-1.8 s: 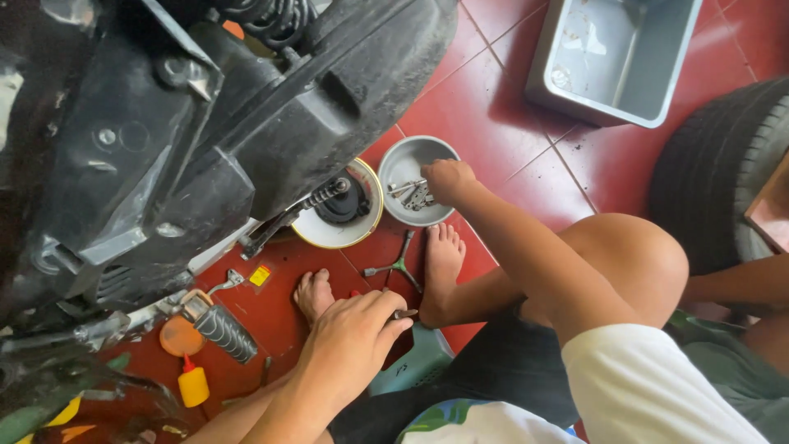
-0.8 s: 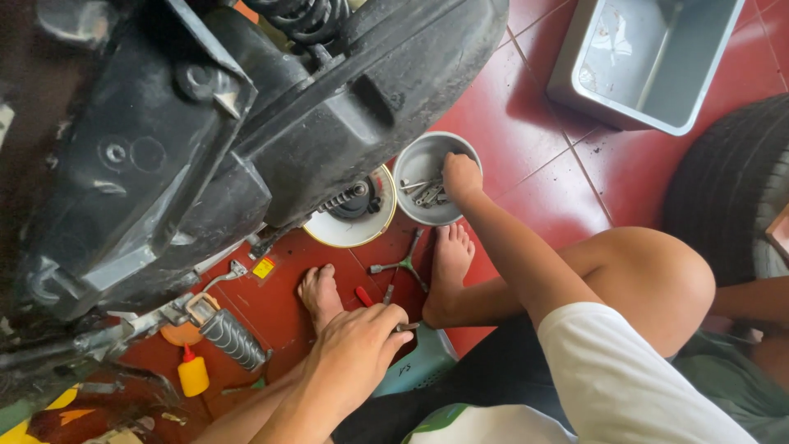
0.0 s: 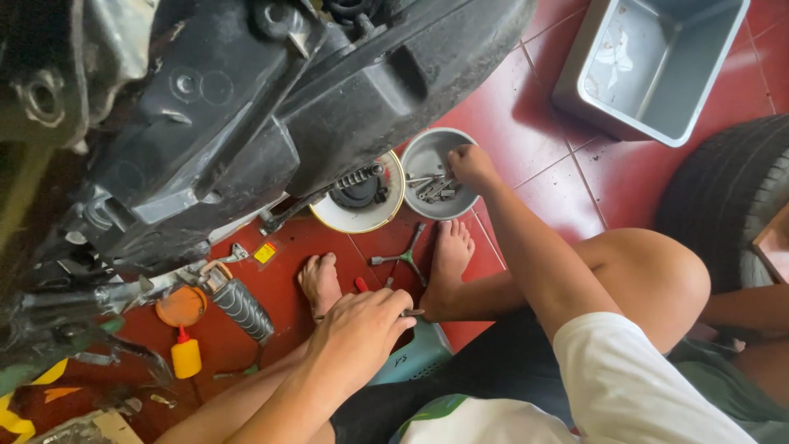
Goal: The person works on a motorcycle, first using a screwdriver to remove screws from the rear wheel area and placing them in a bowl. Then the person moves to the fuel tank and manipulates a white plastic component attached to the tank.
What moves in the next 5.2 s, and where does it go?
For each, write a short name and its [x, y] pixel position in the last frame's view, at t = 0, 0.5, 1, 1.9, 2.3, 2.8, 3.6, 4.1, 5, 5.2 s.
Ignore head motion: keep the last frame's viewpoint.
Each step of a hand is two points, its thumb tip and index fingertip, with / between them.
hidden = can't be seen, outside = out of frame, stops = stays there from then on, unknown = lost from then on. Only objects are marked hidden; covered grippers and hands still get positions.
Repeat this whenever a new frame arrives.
flat metal retaining bracket: [411, 313] [403, 310] [402, 312] [396, 306] [396, 306] [392, 296] [390, 320] [378, 288] [398, 299] [402, 299]
screwdriver with metal shaft: hidden hidden hidden hidden hidden hidden [416, 344] [389, 309] hidden hidden
left hand: [410, 321]/[399, 320] [403, 318]/[394, 317] [402, 319]/[392, 318] [397, 311]/[393, 306] [396, 312]/[392, 308] [395, 299]/[388, 296] [401, 324]/[405, 322] [384, 296]/[382, 296] [401, 306]/[397, 312] [406, 306]/[400, 307]
right hand: [453, 156]/[449, 170] [453, 169]/[457, 171] [443, 168]/[445, 169] [440, 170]/[444, 171] [439, 170]/[444, 170] [441, 159]/[444, 157] [450, 176]/[449, 182] [442, 155]/[440, 155] [440, 173]/[437, 176] [442, 173]/[438, 177]

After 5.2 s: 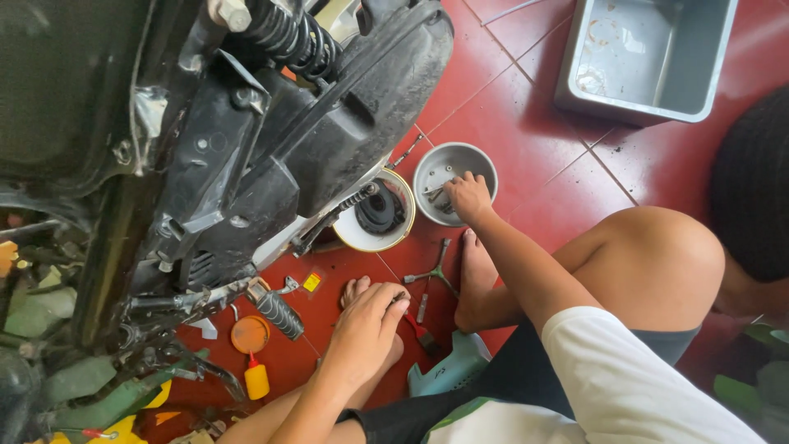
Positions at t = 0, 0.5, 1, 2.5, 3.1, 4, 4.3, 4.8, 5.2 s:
flat metal retaining bracket: [399, 296] [398, 304] [351, 237] [212, 135] [21, 87] [197, 249] outside outside outside
screwdriver with metal shaft: hidden hidden [332, 408] [262, 365] [180, 331] [2, 363] outside hidden hidden
left hand: [401, 301]/[401, 305] [405, 312]/[406, 299] [347, 257]/[341, 251] [184, 204]/[173, 182] [13, 173]/outside [189, 269]/[184, 267] [128, 220]/[6, 204] [44, 188]/outside [69, 172]/outside
right hand: [455, 192]/[453, 196] [446, 187]/[447, 170] [372, 229]/[374, 211] [365, 161]/[363, 156] [308, 173]/[311, 170] [267, 221]/[211, 162] outside outside outside

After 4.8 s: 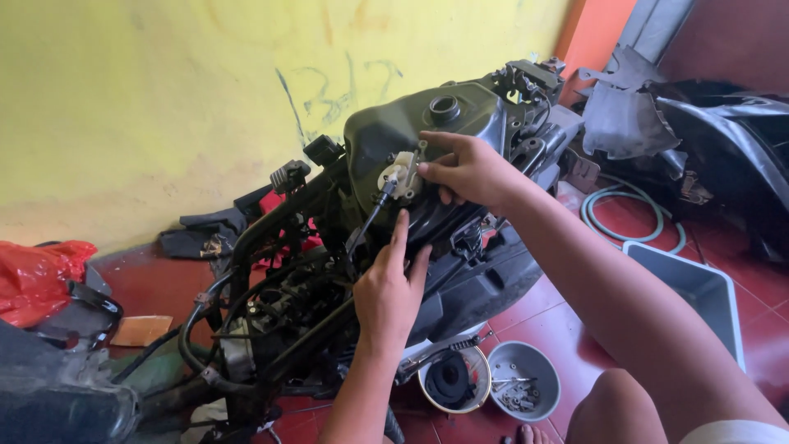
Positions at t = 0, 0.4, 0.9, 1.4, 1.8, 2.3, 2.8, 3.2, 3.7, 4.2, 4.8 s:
left hand: [429, 248]/[403, 212] [431, 247]/[406, 209] [430, 245]/[402, 207] [423, 242]/[401, 204] [426, 240]/[404, 203] [420, 224]/[398, 192] [414, 224]/[397, 197] stops
right hand: [423, 171]/[420, 138] [419, 182]/[419, 149] [416, 177]/[419, 150] [425, 177]/[429, 153] [420, 173]/[422, 157] [421, 165]/[420, 143] [410, 171]/[414, 137] [411, 161]/[406, 132] [416, 179]/[400, 135] [414, 173]/[413, 142] [405, 170]/[410, 154]

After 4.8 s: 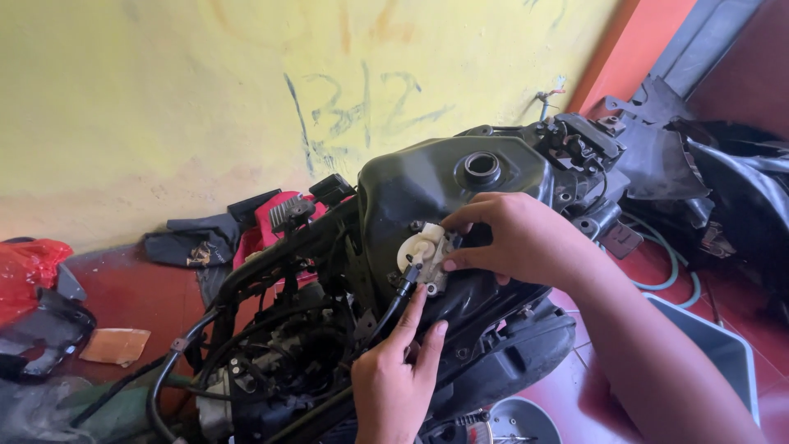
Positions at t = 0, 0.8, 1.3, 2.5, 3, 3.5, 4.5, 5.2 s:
left hand: [442, 328]/[420, 288] [448, 324]/[427, 292] [452, 327]/[428, 291] [461, 333]/[429, 287] [452, 325]/[429, 290] stops
right hand: [440, 265]/[445, 237] [448, 283]/[453, 225] [439, 306]/[452, 225] [441, 304]/[452, 225] [443, 275]/[445, 226] [449, 230]/[442, 225] [456, 227]/[446, 223] [453, 229]/[450, 210]

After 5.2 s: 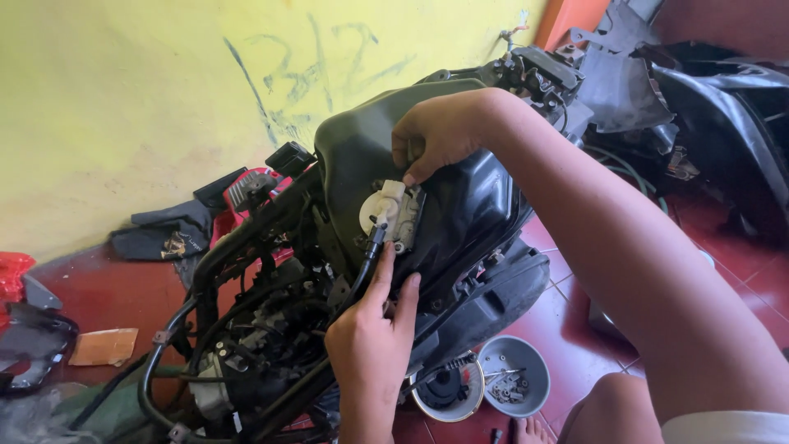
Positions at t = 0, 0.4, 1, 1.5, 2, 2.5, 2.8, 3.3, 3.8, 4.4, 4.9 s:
flat metal retaining bracket: [408, 217] [409, 217] [398, 229] [397, 249] [395, 239] [396, 230] [407, 186] [402, 245] [396, 236] [387, 241] [394, 235]
left hand: [414, 283]/[387, 247] [414, 284]/[390, 247] [411, 295]/[386, 252] [419, 305]/[385, 261] [415, 304]/[385, 261] [415, 295]/[387, 257] [415, 299]/[390, 261] [407, 293]/[384, 258] stops
right hand: [407, 184]/[404, 166] [408, 185]/[403, 160] [424, 194]/[407, 190] [394, 230]/[391, 230] [409, 245]/[398, 235] [415, 227]/[400, 186] [410, 207]/[426, 116] [403, 260]/[394, 252] [403, 257]/[381, 238] [394, 257]/[374, 243] [407, 251]/[388, 233]

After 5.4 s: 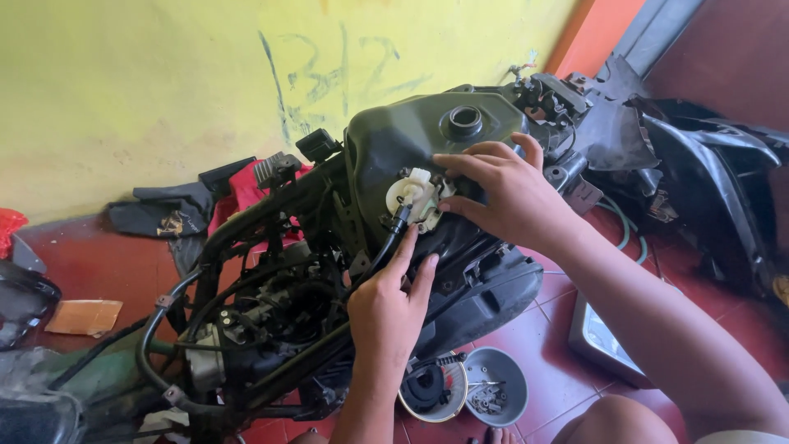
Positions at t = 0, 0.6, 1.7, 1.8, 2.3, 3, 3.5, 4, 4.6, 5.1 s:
right hand: [438, 206]/[439, 164] [432, 197]/[432, 157] [452, 193]/[442, 170] [456, 185]/[445, 169] [441, 152]/[444, 177] [439, 133]/[465, 175] [449, 141]/[458, 162] [453, 142]/[449, 157] [459, 174]/[452, 154] [445, 166]/[454, 170]

